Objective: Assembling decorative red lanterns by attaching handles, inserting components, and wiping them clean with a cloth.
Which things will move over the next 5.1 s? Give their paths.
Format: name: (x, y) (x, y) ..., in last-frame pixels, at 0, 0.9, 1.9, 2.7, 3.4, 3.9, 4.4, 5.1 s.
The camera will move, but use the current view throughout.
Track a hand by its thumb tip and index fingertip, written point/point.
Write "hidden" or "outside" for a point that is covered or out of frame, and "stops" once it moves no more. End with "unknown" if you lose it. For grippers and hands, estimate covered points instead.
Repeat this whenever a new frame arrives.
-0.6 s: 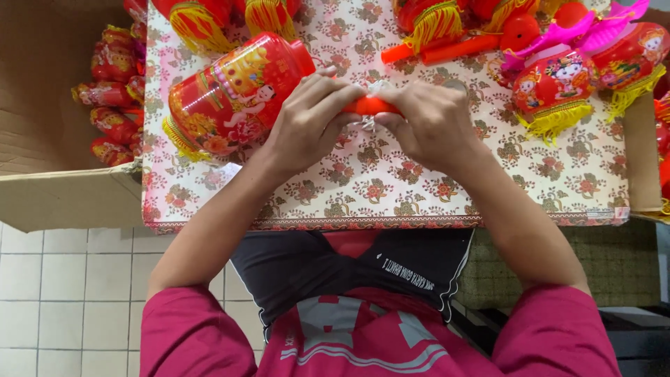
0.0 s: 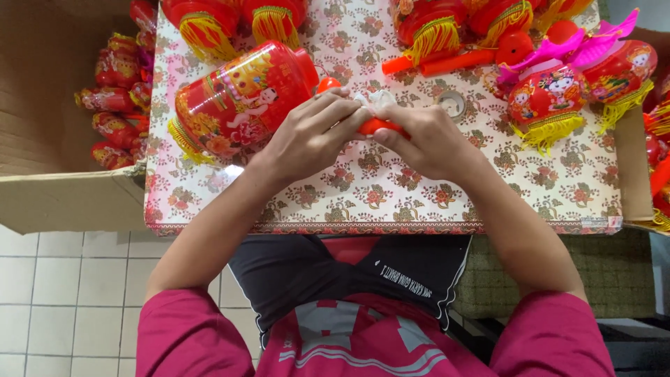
large red printed lantern with yellow tassel: (243, 99) (285, 89) (300, 88) (223, 74) (206, 94) (211, 86) stops
orange-red plastic lantern handle: (379, 127) (430, 70) (433, 64) (408, 71) (386, 108) (370, 129) (368, 122) (373, 110)
left hand: (372, 136)/(368, 115) (252, 52)/(267, 32) (271, 64)/(287, 27) (282, 109)/(253, 26) (326, 101)/(304, 41) (376, 140)/(361, 111) (367, 131)/(351, 112) (363, 116)/(350, 99)
right hand: (373, 135)/(371, 122) (433, 81)/(405, 58) (434, 67)/(410, 75) (409, 76)/(401, 70) (386, 110)/(377, 102) (380, 120)/(376, 129) (363, 130)/(370, 112) (369, 117)/(379, 99)

